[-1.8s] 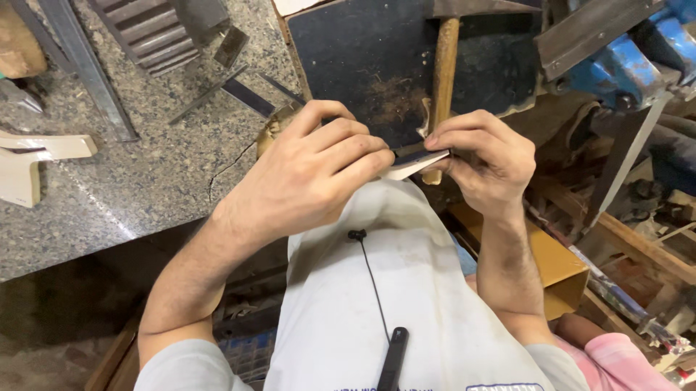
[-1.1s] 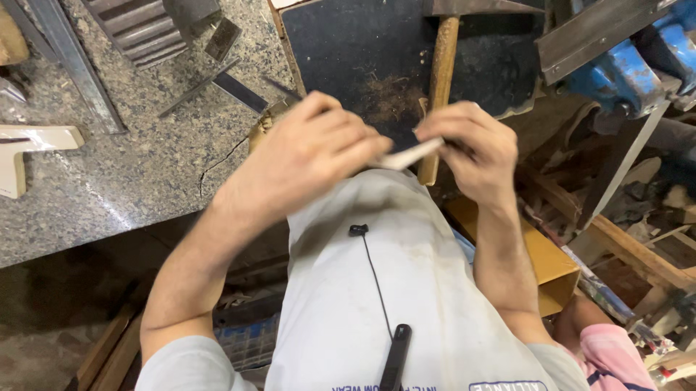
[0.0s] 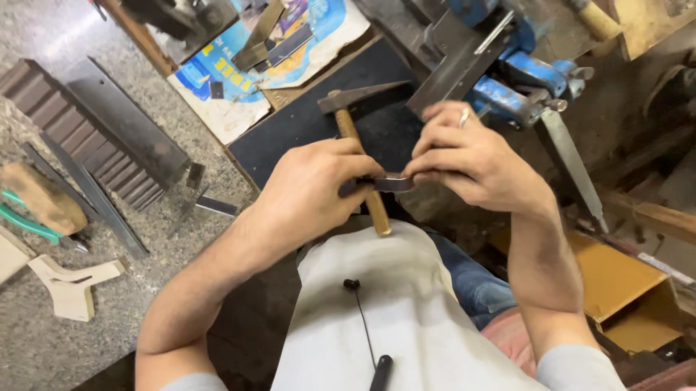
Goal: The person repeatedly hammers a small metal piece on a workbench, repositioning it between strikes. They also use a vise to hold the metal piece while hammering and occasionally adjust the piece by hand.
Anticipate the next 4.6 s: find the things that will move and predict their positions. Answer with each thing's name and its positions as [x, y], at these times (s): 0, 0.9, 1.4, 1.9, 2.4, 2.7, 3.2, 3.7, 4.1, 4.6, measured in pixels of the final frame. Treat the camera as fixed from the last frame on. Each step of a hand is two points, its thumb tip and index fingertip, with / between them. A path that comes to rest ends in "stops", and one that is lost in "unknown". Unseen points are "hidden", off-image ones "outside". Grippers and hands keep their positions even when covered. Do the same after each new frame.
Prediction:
bent dark steel strip: [381, 185] outside outside outside outside outside [381, 170] [251, 183] [230, 170] [271, 174]
small angled wooden template: [300, 166] [300, 166] [300, 166] [300, 166] [300, 166] [300, 166] [300, 166] [300, 166] [280, 175] [286, 175]
long steel lever of the bending machine: [571, 163] [569, 204] [557, 194] [554, 192] [547, 188] [553, 186] [562, 159] stops
left hand: [367, 191]/[381, 170] [391, 0]/outside outside outside outside [403, 2]/outside [363, 182]/[373, 164] [262, 197]/[263, 186] [222, 180]/[223, 172] [257, 193]/[264, 175]
right hand: [413, 179]/[406, 170] [629, 247]/[645, 238] [595, 230]/[613, 228] [590, 226]/[603, 221] [585, 233]/[603, 235] [580, 228]/[598, 223] [416, 143]/[399, 110] [275, 208]/[253, 169] [280, 183]/[264, 157] [287, 171]/[279, 150]

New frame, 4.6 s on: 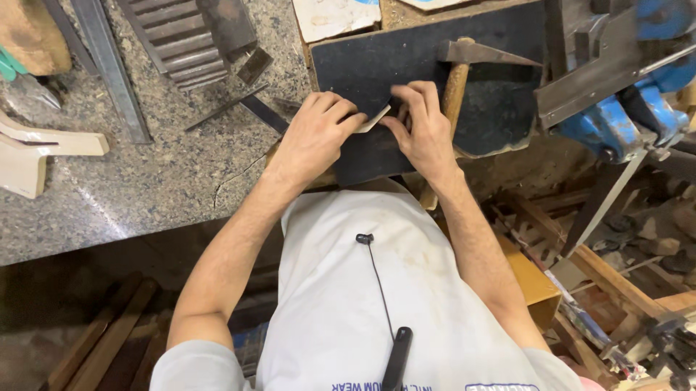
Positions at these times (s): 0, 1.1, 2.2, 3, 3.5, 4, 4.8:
bent dark steel strip: [368, 117] [364, 121] [415, 210] [405, 214] [362, 135] [403, 122] [642, 199]
small angled wooden template: [371, 123] [366, 125] [422, 213] [418, 219] [375, 138] stops
wooden-handled hammer: [454, 96] [454, 96] [454, 96] [454, 96] [454, 96] [463, 113] [662, 294]
left hand: [341, 133]/[361, 116] [345, 132]/[349, 115] [388, 215]/[398, 200] [375, 214]/[379, 204] [341, 136]/[350, 127] [391, 132]/[389, 116] [644, 202]/[633, 193]
right hand: [385, 120]/[392, 93] [386, 116]/[384, 106] [447, 203]/[446, 183] [436, 192]/[439, 189] [399, 126]/[397, 108] [445, 124]/[454, 81] [594, 277]/[606, 266]

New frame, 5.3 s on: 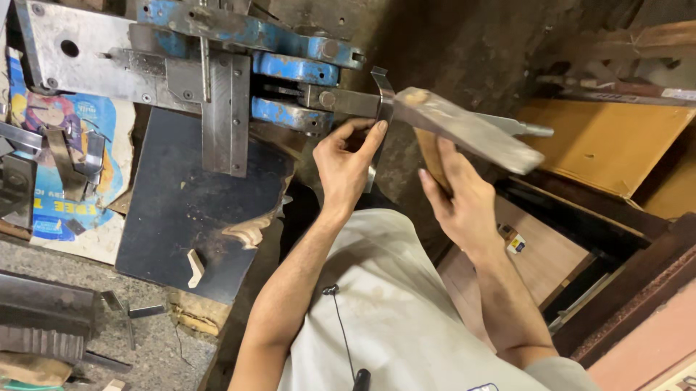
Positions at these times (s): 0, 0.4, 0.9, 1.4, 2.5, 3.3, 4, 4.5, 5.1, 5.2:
bent dark steel strip: [384, 112] [388, 104] [375, 125] [101, 295] [157, 302] [124, 350] [140, 311] [72, 337] [335, 159] [339, 145]
small angled wooden template: [197, 269] [197, 269] [197, 269] [197, 269] [189, 281] [165, 328] [167, 296] stops
wooden-handled hammer: [433, 154] [428, 146] [427, 181] [196, 308] [38, 378] [38, 378] [38, 378] [130, 348] [371, 250] [377, 229]
left hand: [382, 125]/[378, 123] [380, 123]/[377, 121] [367, 146]/[362, 137] [114, 311]/[97, 302] [156, 317]/[148, 308] [118, 362]/[104, 359] [132, 322]/[126, 317] [79, 350]/[65, 344] [328, 178]/[323, 166] [328, 166]/[322, 156]
right hand: [420, 171]/[442, 131] [418, 168]/[437, 129] [423, 190]/[448, 150] [265, 272]/[243, 233] [165, 286]/[147, 286] [140, 336]/[125, 335] [161, 288]/[134, 287] [219, 279]/[220, 258] [386, 234]/[408, 200] [389, 220]/[410, 187]

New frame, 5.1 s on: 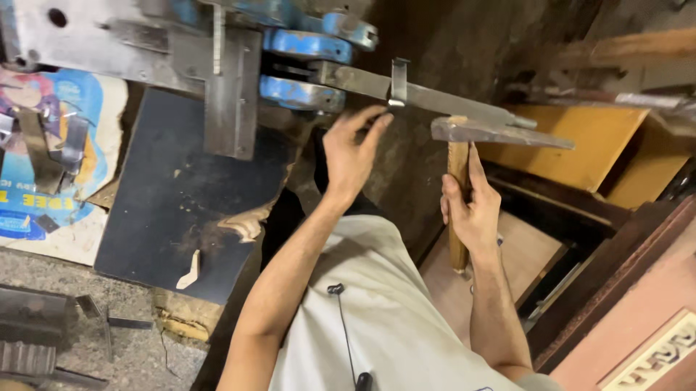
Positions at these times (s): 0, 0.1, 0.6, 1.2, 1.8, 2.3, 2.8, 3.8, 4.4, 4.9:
bent dark steel strip: [397, 96] [396, 83] [399, 76] [398, 83] [398, 98] [122, 263] [168, 284] [175, 271] [170, 276] [157, 285]
small angled wooden template: [193, 273] [193, 273] [193, 273] [193, 273] [193, 273] [193, 273] [193, 273] [256, 209] [278, 192] [297, 178]
wooden-handled hammer: [458, 174] [462, 154] [449, 97] [435, 127] [441, 151] [299, 219] [263, 175] stops
left hand: [389, 116]/[382, 104] [385, 107]/[377, 97] [389, 101]/[383, 89] [388, 109]/[381, 97] [385, 122]/[380, 108] [140, 278]/[117, 269] [165, 298]/[159, 287] [174, 284]/[162, 279] [160, 291]/[152, 282] [163, 308]/[148, 306]
right hand: [446, 175]/[467, 140] [447, 162]/[469, 126] [432, 121]/[451, 82] [424, 141]/[442, 112] [432, 160]/[454, 128] [291, 242]/[271, 202] [202, 269]/[162, 262] [191, 258]/[174, 259] [186, 262]/[173, 263] [168, 295]/[160, 278]

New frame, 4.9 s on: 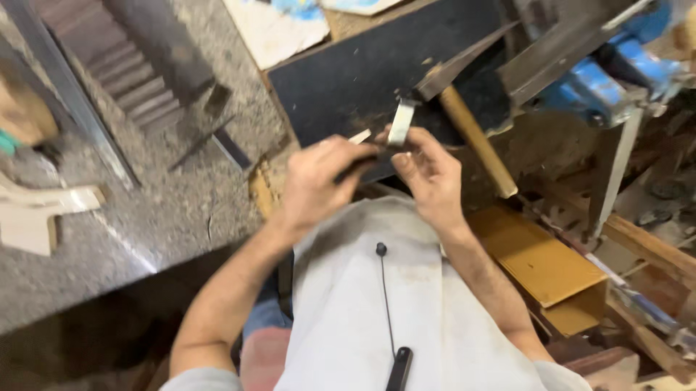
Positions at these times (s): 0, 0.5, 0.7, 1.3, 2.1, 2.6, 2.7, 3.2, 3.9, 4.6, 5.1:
bent dark steel strip: [396, 137] [549, 150] [613, 68] outside outside hidden hidden hidden [595, 60] [330, 126] [347, 132]
long steel lever of the bending machine: [617, 174] [617, 174] [601, 186] [576, 207] [562, 195] [570, 193] [575, 194] [573, 183] [622, 167] stops
left hand: [367, 163]/[370, 149] [536, 155]/[573, 128] [579, 93]/[604, 64] outside outside outside outside outside [567, 99]/[562, 77] [305, 141]/[315, 125] [322, 139]/[332, 127]
right hand: [396, 155]/[392, 132] [550, 154]/[558, 136] [694, 109]/outside [618, 256]/[629, 249] [594, 234]/[607, 235] [597, 231]/[610, 226] [601, 230]/[613, 226] [596, 224]/[607, 223] [595, 110]/[628, 68] [363, 146]/[361, 103] [365, 132]/[363, 119]

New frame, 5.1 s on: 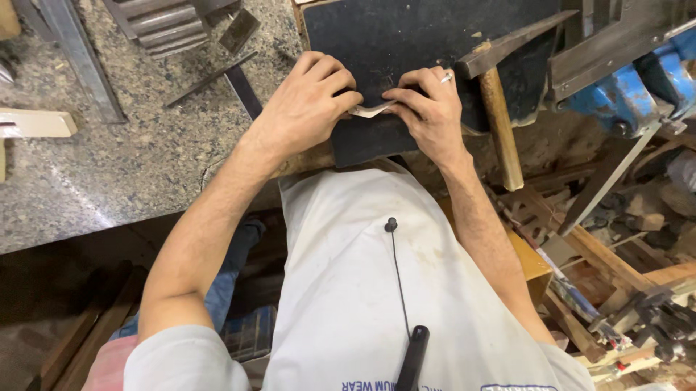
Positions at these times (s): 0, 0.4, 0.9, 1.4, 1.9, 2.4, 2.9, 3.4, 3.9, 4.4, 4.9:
bent dark steel strip: [370, 104] [377, 125] [381, 133] [372, 92] [429, 74] [674, 190] [679, 172] [674, 170] [673, 171] [673, 178] [568, 104]
small angled wooden template: [371, 112] [381, 134] [385, 143] [388, 124] [388, 124] [388, 124] [388, 124] [388, 124] [388, 124] [388, 124] hidden
wooden-handled hammer: [497, 111] [497, 111] [497, 111] [495, 98] [555, 165] [586, 248] [604, 249] [614, 200] [614, 213] [595, 242] [499, 167]
left hand: [342, 108]/[354, 96] [352, 134]/[361, 115] [351, 133]/[363, 119] [347, 96]/[355, 83] [411, 86]/[410, 72] [663, 189]/[658, 176] [684, 177]/[658, 172] [681, 176]/[658, 170] [674, 176]/[649, 171] [673, 184]/[659, 173] [534, 137]/[564, 114]
right hand: [387, 108]/[389, 92] [405, 129]/[405, 113] [408, 135]/[407, 120] [458, 106]/[491, 73] [553, 151]/[573, 129] [626, 249]/[647, 235] [639, 250]/[666, 237] [650, 209]/[679, 195] [643, 222]/[675, 216] [626, 246]/[658, 235] [528, 192]/[536, 137]

